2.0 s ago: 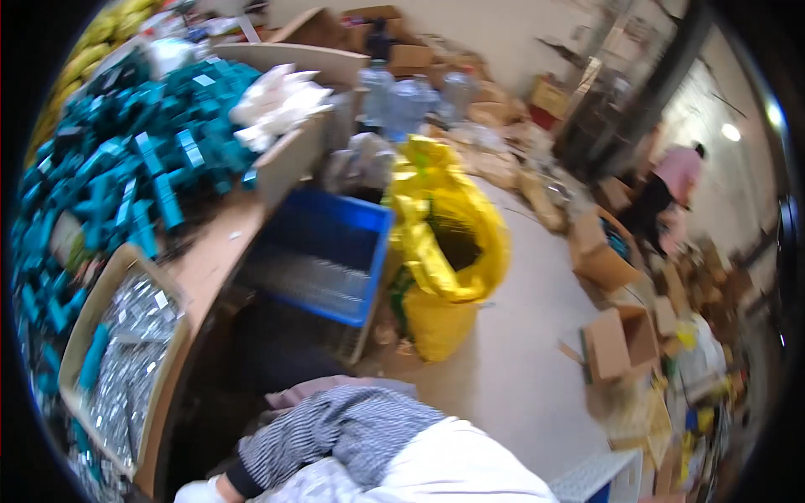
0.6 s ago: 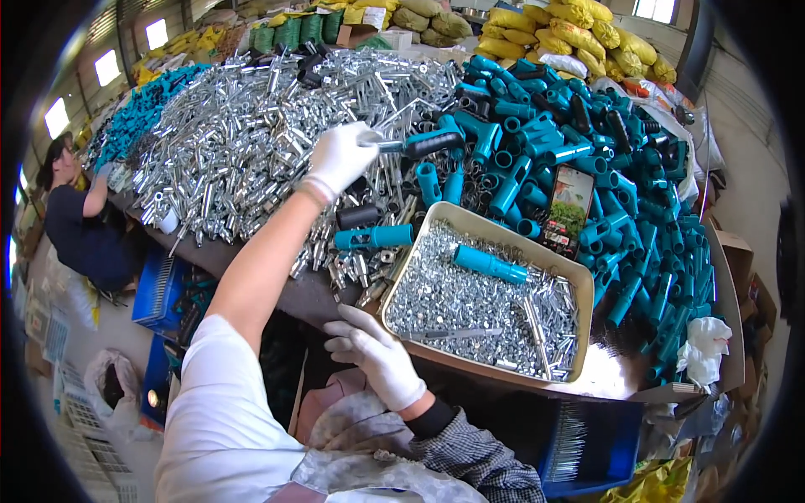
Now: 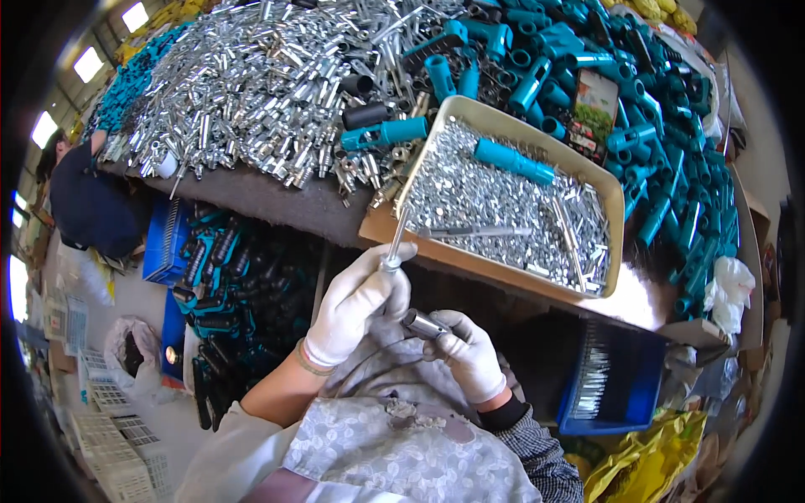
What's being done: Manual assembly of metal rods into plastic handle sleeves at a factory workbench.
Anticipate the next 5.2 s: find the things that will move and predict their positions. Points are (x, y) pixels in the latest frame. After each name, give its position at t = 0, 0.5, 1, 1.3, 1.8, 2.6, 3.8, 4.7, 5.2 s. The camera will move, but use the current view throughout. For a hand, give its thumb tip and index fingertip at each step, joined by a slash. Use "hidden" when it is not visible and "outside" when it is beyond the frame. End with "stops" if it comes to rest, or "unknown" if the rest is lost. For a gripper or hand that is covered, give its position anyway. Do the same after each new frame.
stepped metal rod: (395, 248) (409, 293) (384, 312) (404, 313) (416, 303) (393, 308) (467, 370) (461, 364) (466, 337)
hollow metal tube: (425, 326) (434, 335) (416, 343) (415, 344) (420, 340) (427, 333) hidden hidden hidden
short wide coil spring: hidden hidden hidden hidden hidden hidden hidden (487, 364) (467, 321)
left hand: (389, 276)/(409, 250) (417, 310)/(422, 289) (421, 357)/(408, 308) (426, 358)/(415, 299) (427, 344)/(421, 278) (413, 333)/(409, 275) (450, 388)/(467, 362) (447, 379)/(458, 355) (448, 367)/(458, 333)
right hand: (443, 334)/(430, 317) (457, 335)/(415, 330) (431, 364)/(420, 354) unknown

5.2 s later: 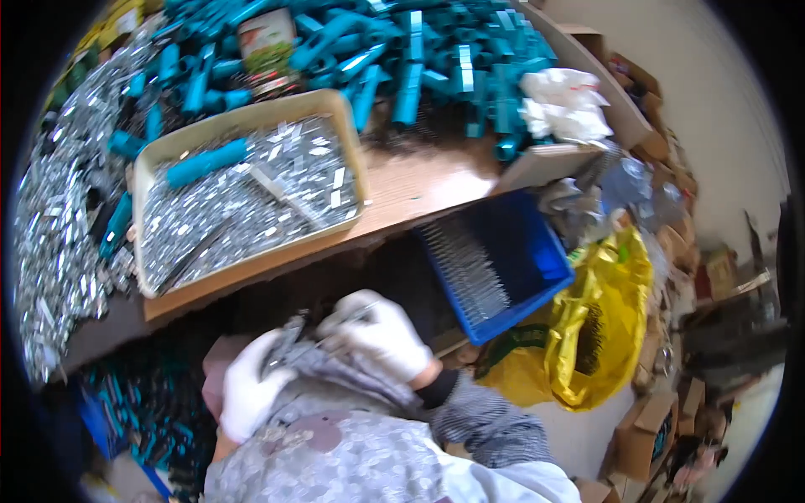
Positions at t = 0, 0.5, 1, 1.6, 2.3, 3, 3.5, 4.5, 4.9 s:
stepped metal rod: (287, 337) (207, 326) (197, 343) (201, 345) (249, 379) (249, 365) (254, 361) (250, 355) (251, 366)
short wide coil spring: (270, 325) (213, 300) (200, 310) (201, 308) (270, 354) (270, 340) hidden hidden hidden
thin metal pin: (348, 319) (248, 353) (247, 364) (258, 360) (294, 337) hidden hidden hidden hidden
left hand: (291, 374)/(278, 338) (209, 348)/(204, 321) (206, 375)/(192, 346) (209, 369)/(201, 343) (255, 397)/(238, 369) (254, 386)/(240, 358) stops
right hand: (342, 327)/(338, 315) (261, 360)/(246, 350) (253, 371)/(246, 361) (266, 366)/(262, 357) (293, 348)/(291, 339) (302, 352)/(281, 335) (298, 376)/(277, 344) (387, 73)/(406, 38) (334, 297)/(331, 269)

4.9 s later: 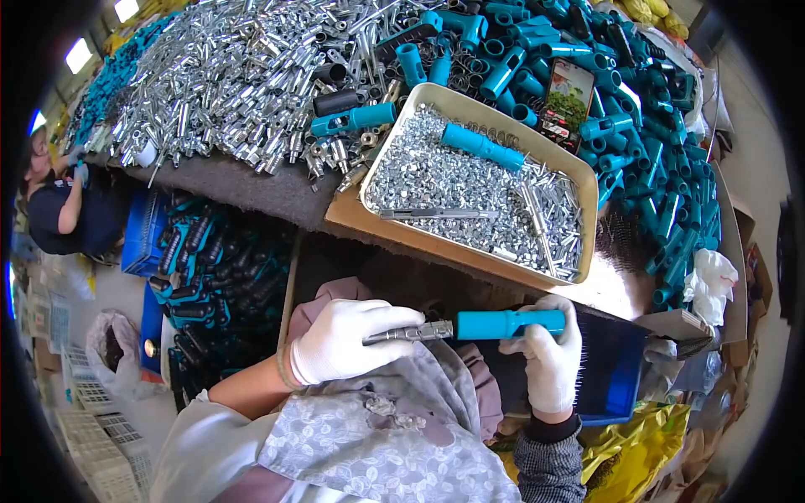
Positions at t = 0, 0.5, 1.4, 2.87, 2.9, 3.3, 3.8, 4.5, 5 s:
stepped metal rod: (418, 332) (381, 365) hidden hidden hidden hidden hidden hidden hidden
teal slotted plastic sleeve: (508, 324) (431, 362) (447, 357) (407, 344) (405, 342) (413, 328) (418, 326) (398, 321) (414, 322)
left hand: (410, 353)/(418, 319) (395, 392)/(410, 350) (436, 378)/(453, 341) (400, 360)/(418, 327) (398, 356)/(418, 323) (394, 350)/(407, 309) (402, 350)/(413, 308) (399, 338)/(421, 272) (402, 343)/(412, 308)
right hand: (529, 329)/(536, 306) (436, 375)/(442, 344) (555, 209)/(560, 207) (426, 347)/(439, 327) (428, 340)/(440, 322) (482, 190)/(490, 190) (497, 173)/(497, 175) (414, 339)/(418, 308) (568, 155)/(565, 140)

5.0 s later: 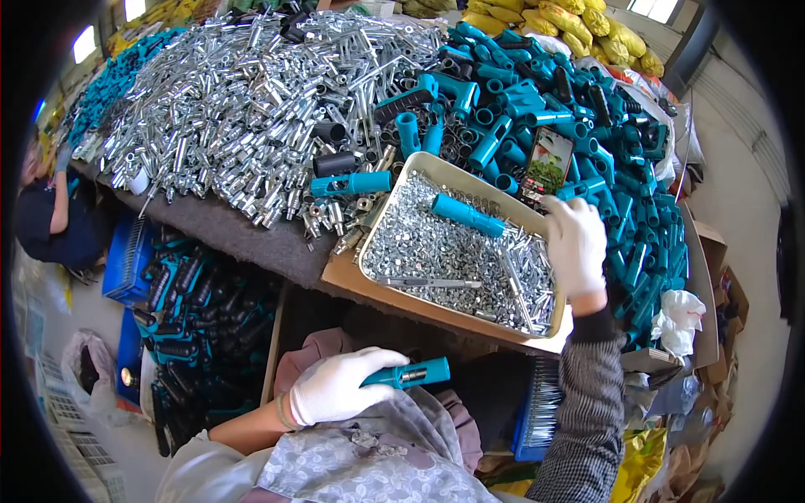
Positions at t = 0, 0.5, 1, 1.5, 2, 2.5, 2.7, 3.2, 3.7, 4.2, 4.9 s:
hollow metal tube: hidden hidden hidden (358, 398) (374, 409) (372, 408) (371, 407) (369, 406) (352, 406) (328, 394) hidden
teal slotted plastic sleeve: (406, 375) (394, 359) (396, 350) (401, 345) (412, 354) (416, 352) (417, 360) (412, 340) (386, 341) (361, 334) (380, 357)
black rubber grip sleeve: (335, 163) (335, 163) (335, 163) (335, 163) (335, 163) (335, 163) (335, 163) (335, 163) (335, 163) (334, 164) (451, 319)
left hand: (395, 393)/(403, 363) (388, 383)/(387, 352) (382, 373)/(386, 345) (389, 364)/(398, 341) (400, 374)/(409, 352) (397, 378)/(406, 350) (398, 381)/(414, 358) (389, 355)/(412, 336) (366, 355)/(390, 336) (340, 345)/(369, 333) (360, 377)/(379, 352)
right hand: (548, 223)/(546, 209) (491, 220)/(495, 211) (482, 249)/(479, 247) (430, 369)/(421, 357) (411, 368)/(415, 358) (412, 366)/(417, 342) (411, 370)/(409, 344) (457, 309)/(449, 310) (520, 174)/(518, 173) (352, 154)/(351, 148) (463, 324)/(462, 282)

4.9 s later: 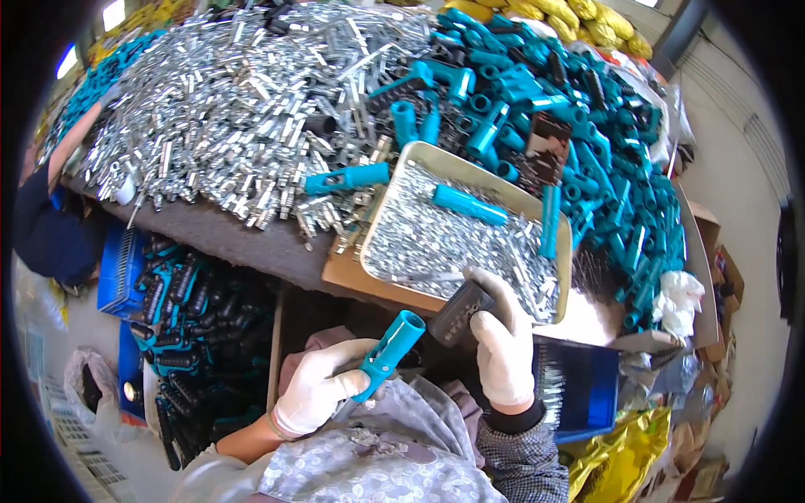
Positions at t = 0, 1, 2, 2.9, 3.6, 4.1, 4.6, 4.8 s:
teal slotted plastic sleeve: (387, 356) (434, 390) (423, 397) (424, 394) (416, 375) (424, 372) (413, 375) (406, 385)
black rubber grip sleeve: (459, 313) (485, 352) (448, 391) (453, 387) (446, 369) (451, 367) (438, 366) (432, 376)
left hand: (370, 379)/(386, 350) (429, 396)/(437, 383) (449, 419)/(452, 375) (453, 414)/(456, 368) (444, 398)/(448, 348) (452, 396)/(457, 344) (445, 398)/(444, 346) (442, 406)/(438, 352)
right hand: (472, 317)/(467, 274) (489, 358)/(489, 325) (574, 290)/(577, 280) (581, 314)/(588, 305) (494, 366)/(501, 358) (611, 158)/(616, 137) (603, 156)/(601, 139) (622, 167)/(626, 155)

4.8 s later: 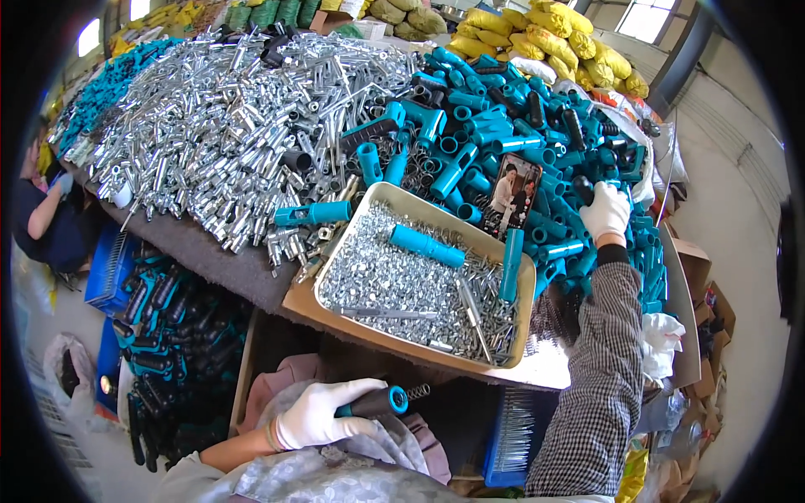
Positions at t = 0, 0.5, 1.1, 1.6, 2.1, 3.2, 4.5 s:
teal slotted plastic sleeve: (347, 410) (342, 417) (333, 424) (311, 417) (314, 426) (324, 396) (304, 387)
black rubber grip sleeve: (371, 404) (371, 410) (362, 421) (341, 421) (344, 436) (355, 413) (326, 388)
teal and black pistol-grip handle: (585, 191) (490, 380) (449, 398) (380, 426) (381, 445) (403, 439) (375, 410)
left hand: (380, 434)/(381, 382) (375, 437)/(376, 391) (360, 444)/(366, 406) (331, 444)/(346, 412) (335, 454)/(356, 424) (319, 412)/(351, 394) (293, 375)/(316, 387)
right hand: (591, 203)/(596, 191) (512, 374)/(490, 359) (475, 404)/(437, 387) (389, 442)/(375, 419) (385, 455)/(373, 433) (385, 438)/(373, 407) (362, 412)/(357, 386)

